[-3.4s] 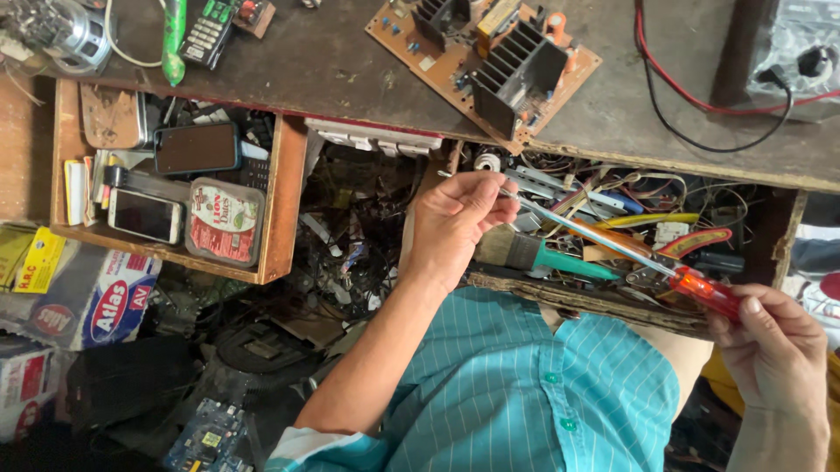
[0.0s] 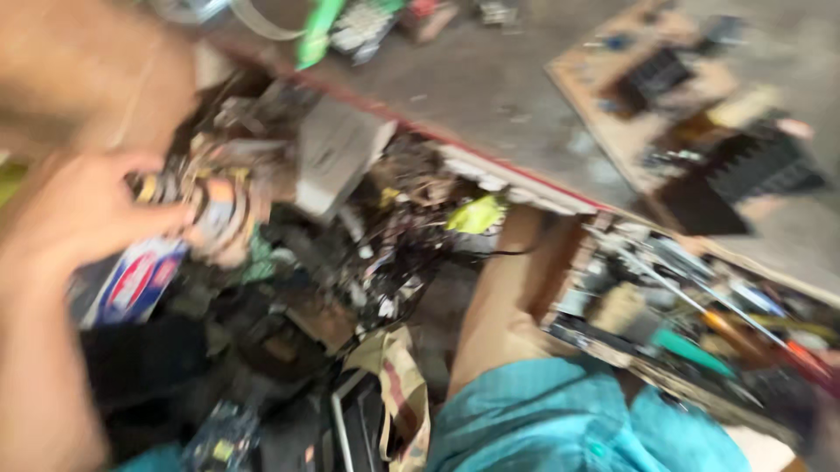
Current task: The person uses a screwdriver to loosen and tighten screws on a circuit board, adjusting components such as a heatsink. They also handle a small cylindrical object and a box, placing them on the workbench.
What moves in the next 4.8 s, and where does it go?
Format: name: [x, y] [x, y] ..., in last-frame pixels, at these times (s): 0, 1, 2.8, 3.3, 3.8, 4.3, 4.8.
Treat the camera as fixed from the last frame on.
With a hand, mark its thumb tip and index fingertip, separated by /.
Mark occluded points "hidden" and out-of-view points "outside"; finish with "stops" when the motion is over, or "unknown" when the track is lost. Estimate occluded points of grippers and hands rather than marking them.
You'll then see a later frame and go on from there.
red-handled long screwdriver: [791, 349] [765, 368] hidden hidden [805, 355] [807, 406] [807, 467]
brown circuit board with black heatsinks: [696, 125] [696, 125] [696, 125] [696, 125] [696, 125] [696, 125] [668, 154]
dusty cylindrical motor: [213, 210] outside [259, 194] [226, 126] [235, 104] stops
left hand: [191, 219]/[163, 171] outside [205, 212]/[193, 217] [188, 94]/[161, 109] [287, 183]/[248, 176] [507, 251]/[483, 222] [708, 280]/[687, 200]
right hand: [796, 389]/[807, 391] [795, 407]/[810, 404] unknown

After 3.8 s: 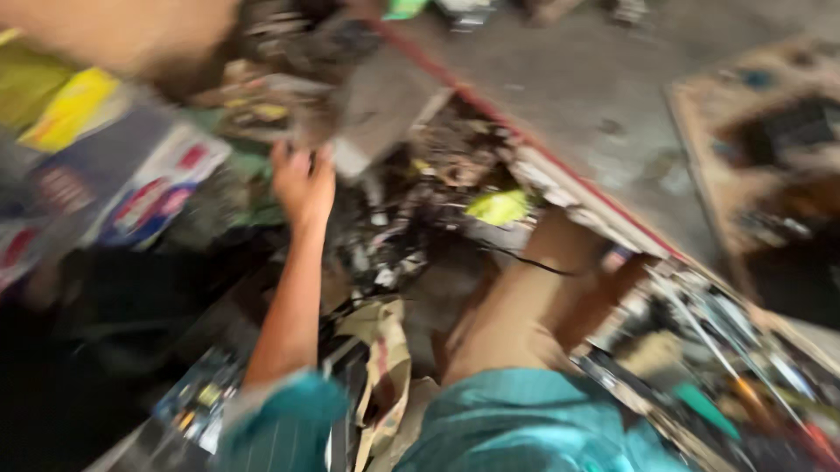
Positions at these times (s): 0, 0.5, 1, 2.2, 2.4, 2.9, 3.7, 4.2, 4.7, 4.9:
red-handled long screwdriver: [803, 435] outside outside [762, 464] [773, 462] [746, 467] [839, 451] outside outside outside
brown circuit board with black heatsinks: [774, 177] [774, 177] [751, 218] [802, 260] [773, 234] [756, 230] [759, 238] [772, 220] stops
left hand: [325, 141]/[285, 123] [552, 278]/[539, 243] [759, 362]/[776, 284] [719, 245]/[734, 193] [698, 197]/[794, 142] [678, 191]/[758, 157] [702, 184]/[795, 167] [736, 135]/outside [753, 186]/[797, 119] [754, 194]/[813, 131]
right hand: [789, 442]/[818, 441] outside outside outside outside outside outside outside outside outside

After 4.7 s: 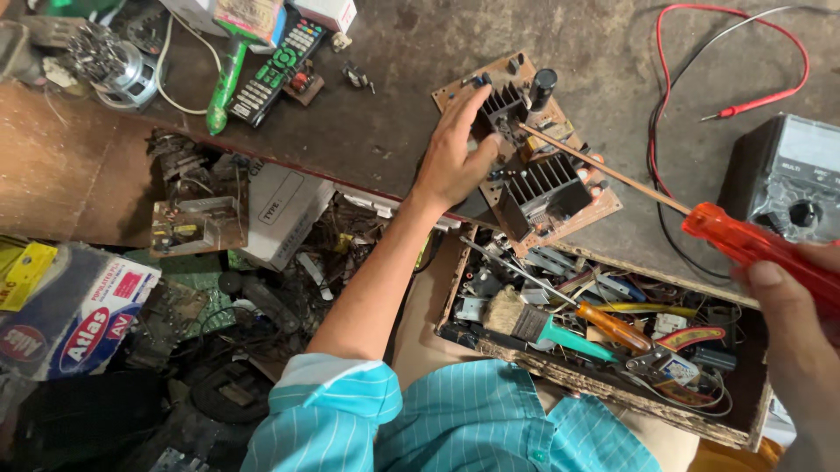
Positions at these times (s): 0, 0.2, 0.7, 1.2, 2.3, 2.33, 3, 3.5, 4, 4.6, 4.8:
red-handled long screwdriver: [693, 216] [687, 206] [793, 274] [662, 376] [566, 328] [565, 327] [570, 327] [559, 321] [561, 325] [659, 408] [652, 390]
brown circuit board with black heatsinks: [528, 153] [527, 154] [527, 153] [512, 179] [507, 187] stops
left hand: [493, 137]/[485, 85] [497, 142]/[494, 88] [491, 142]/[498, 90] [468, 187]/[458, 145] [477, 193]/[467, 145] [476, 193]/[467, 145] [471, 190]/[467, 143] [471, 186]/[467, 142] [472, 186]/[468, 140] [478, 215]/[457, 138] [464, 234]/[462, 150]
right hand: [764, 265]/[785, 250] [766, 263]/[786, 254] [795, 307]/[793, 295] [732, 433]/[727, 414] [581, 374]/[602, 369] [582, 375]/[603, 369] [595, 375]/[607, 357] [581, 353]/[574, 324] [564, 359]/[575, 333] [674, 436]/[687, 405] [676, 418]/[688, 386]

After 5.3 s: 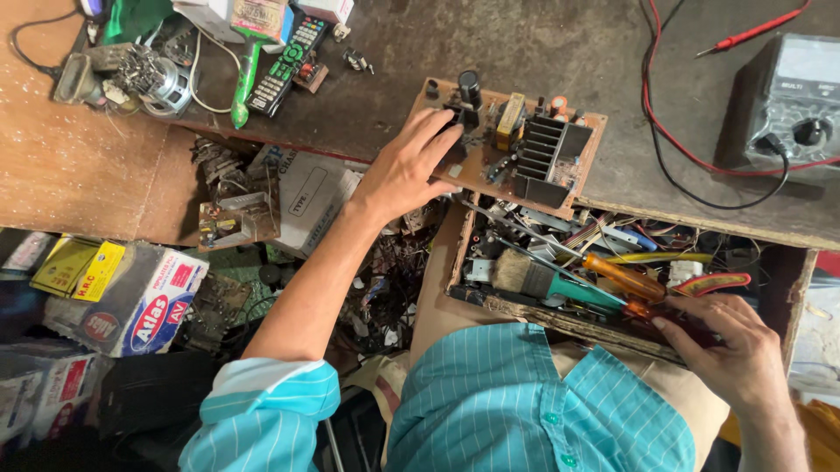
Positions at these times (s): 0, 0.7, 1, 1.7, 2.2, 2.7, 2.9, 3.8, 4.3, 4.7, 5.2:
brown circuit board with black heatsinks: [507, 142] [523, 146] [530, 143] [494, 140] [494, 134] [483, 126] [483, 126] [483, 126] [483, 126] [467, 125] [475, 123]
wooden drawer of hand tools: [623, 273] [623, 273] [623, 273] [623, 273] [623, 273] [623, 273] [623, 273] [621, 248] [631, 241] [631, 241] [637, 244]
grey multimeter with leads: [794, 105] [794, 105] [794, 105] [794, 105] [794, 105] [794, 105] [797, 96] [736, 60] stops
left hand: [457, 192]/[459, 126] [479, 200]/[464, 133] [492, 202]/[473, 129] [432, 178]/[443, 119] [400, 129]/[443, 108] [467, 281]/[456, 254] [465, 302]/[452, 271] [479, 237]/[458, 240] [490, 214]/[441, 168] [498, 205]/[449, 152] [509, 202]/[456, 150]
right hand: [663, 325]/[674, 297] [666, 321]/[680, 296] [666, 321]/[680, 297] [667, 322]/[681, 296] [670, 321]/[684, 298] [724, 252]/[837, 218] [716, 144]/[820, 71] [685, 293]/[711, 313] [637, 297]/[653, 300] [637, 296]/[669, 272] [614, 272]/[657, 230]

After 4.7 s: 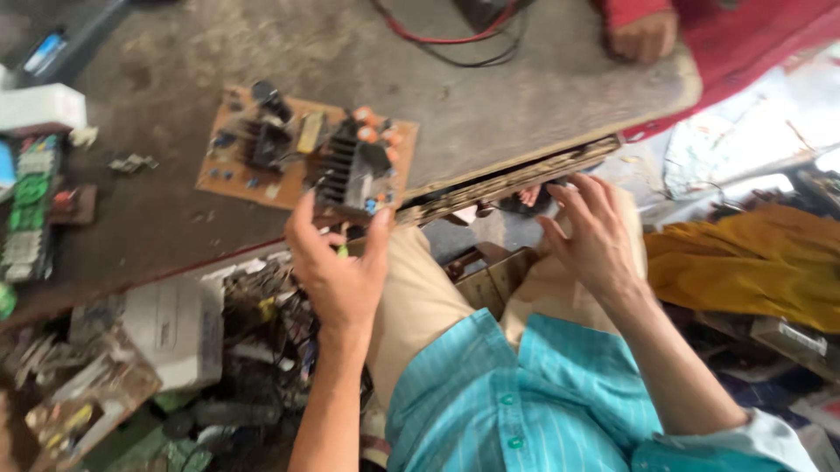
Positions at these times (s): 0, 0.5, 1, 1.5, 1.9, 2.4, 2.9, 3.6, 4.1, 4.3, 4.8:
brown circuit board with black heatsinks: [310, 152] [316, 146] [328, 167] [319, 189] [315, 207] [299, 179] [297, 174] [303, 170] [302, 169] [291, 170] [234, 174]
left hand: [387, 214]/[311, 190] [395, 205]/[316, 184] [373, 236]/[306, 199] [361, 288]/[300, 230] [379, 271]/[318, 211] [362, 194]/[306, 127] [368, 181]/[311, 116] [386, 169]/[329, 101] [355, 185]/[291, 101] [356, 249]/[324, 171] [324, 312]/[318, 273]
right hand: [538, 222]/[549, 190] [509, 212]/[520, 160] [510, 211]/[519, 157] [507, 212]/[513, 159] [504, 210]/[515, 162] [503, 211]/[510, 160] [501, 212]/[509, 161] [500, 213]/[509, 161] [503, 213]/[510, 161] [508, 213]/[515, 163] [506, 210]/[523, 169]

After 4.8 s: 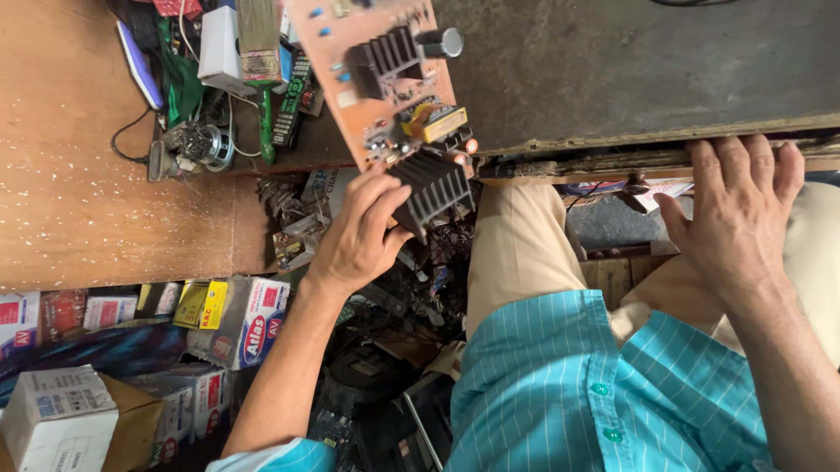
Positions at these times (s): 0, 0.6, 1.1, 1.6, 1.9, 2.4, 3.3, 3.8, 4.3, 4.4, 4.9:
brown circuit board with black heatsinks: [391, 98] [403, 113] [535, 167] [524, 148] [521, 133] [501, 151] [509, 157] [496, 175] stops
left hand: [414, 229]/[406, 190] [396, 237]/[391, 241] [412, 271]/[397, 157] [378, 144]/[398, 92] [362, 86]/[390, 61] [364, 81]/[403, 66] [391, 93]/[427, 94] [371, 91]/[409, 85] [367, 107]/[412, 98] [364, 113]/[411, 102] [376, 106]/[419, 116]
right hand: [664, 200]/[706, 154] [663, 195]/[707, 149] [813, 67]/[608, 53] [666, 97]/[605, 99] [655, 102]/[585, 98] [592, 151]/[553, 146] [583, 167]/[554, 162] [583, 201]/[554, 171] [579, 186]/[546, 172] [581, 184]/[546, 171] [573, 180]/[532, 167]

